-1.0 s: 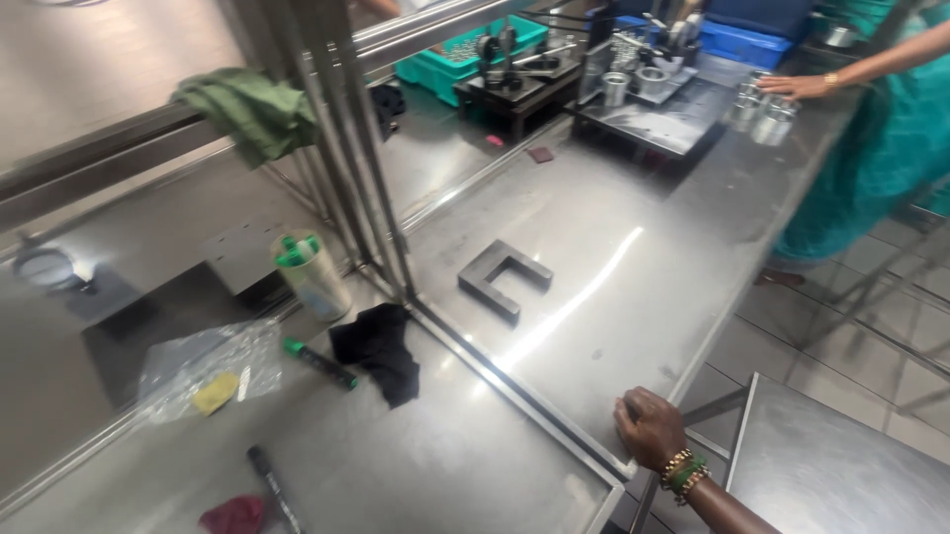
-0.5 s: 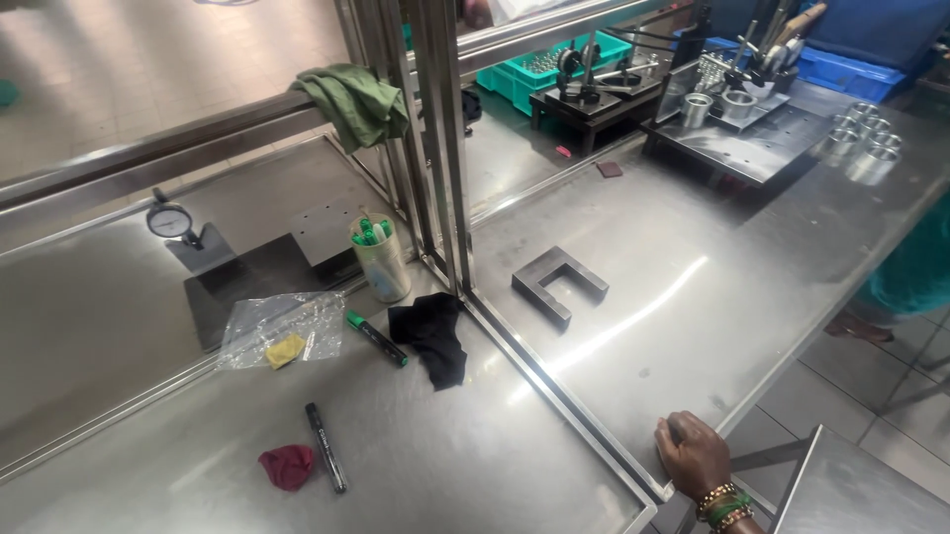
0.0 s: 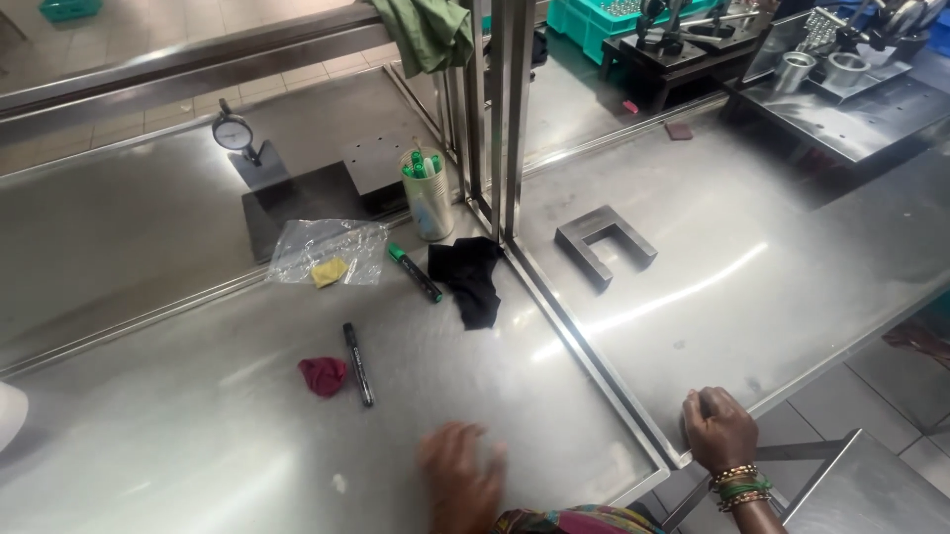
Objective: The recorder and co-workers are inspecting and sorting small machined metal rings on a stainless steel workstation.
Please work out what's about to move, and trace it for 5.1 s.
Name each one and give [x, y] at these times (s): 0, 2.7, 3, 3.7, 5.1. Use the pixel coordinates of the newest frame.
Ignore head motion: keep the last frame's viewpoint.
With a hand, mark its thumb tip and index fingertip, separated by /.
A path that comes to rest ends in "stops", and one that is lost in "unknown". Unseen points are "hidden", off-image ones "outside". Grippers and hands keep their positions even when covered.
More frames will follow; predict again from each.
bright red cloth: hidden [818, 188] [837, 190] [608, 332] [545, 410]
right hand: [693, 394]/[696, 411] [796, 215]/[817, 200] [800, 265]/[799, 241] [714, 322]/[682, 267] [578, 398]/[568, 406]

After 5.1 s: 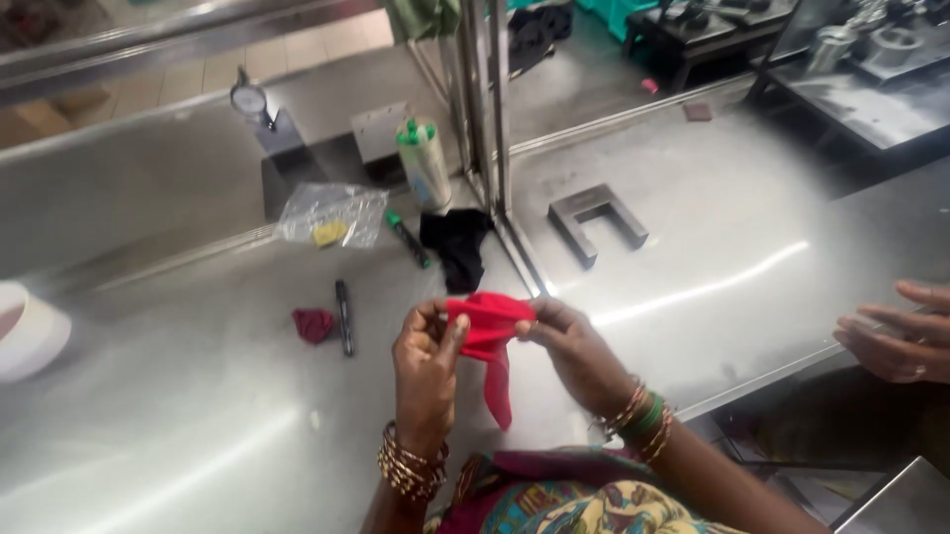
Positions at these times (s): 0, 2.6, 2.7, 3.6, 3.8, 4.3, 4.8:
bright red cloth: [490, 331] [595, 302] [620, 317] [757, 240] [757, 221] [758, 146] [660, 290]
right hand: [524, 322]/[516, 332] [620, 307]/[611, 291] [652, 295]/[648, 271] [788, 205]/[770, 187] [797, 197]/[786, 173] [796, 186]/[793, 173] [702, 330]/[696, 330]

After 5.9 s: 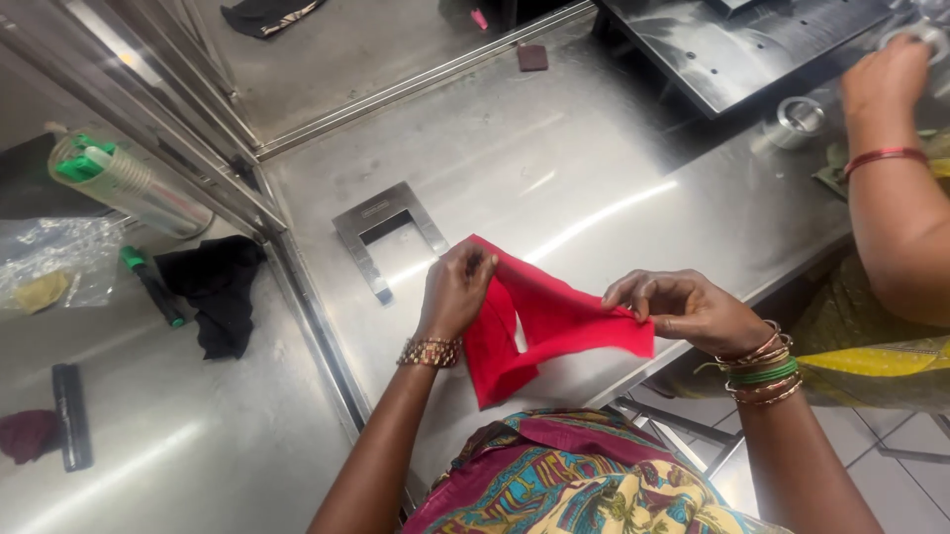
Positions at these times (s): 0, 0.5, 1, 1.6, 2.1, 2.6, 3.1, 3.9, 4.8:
bright red cloth: [543, 314] [493, 303] [488, 295] [517, 323] [518, 273] [536, 295] [533, 263] [499, 288] [545, 308]
left hand: [497, 258]/[490, 266] [436, 238]/[460, 246] [494, 383]/[474, 366] [469, 321]/[457, 319] [475, 250]/[475, 255] [515, 368]/[526, 325] [504, 324]/[527, 312] [499, 319]/[506, 291] [511, 308]/[498, 278]
right hand: [650, 329]/[645, 324] [494, 223]/[495, 219] [535, 329]/[537, 320] [562, 298]/[556, 285] [552, 288]/[542, 215] [547, 216]/[535, 194] [544, 164]/[528, 153] [579, 278]/[571, 256] [553, 309]/[542, 288]

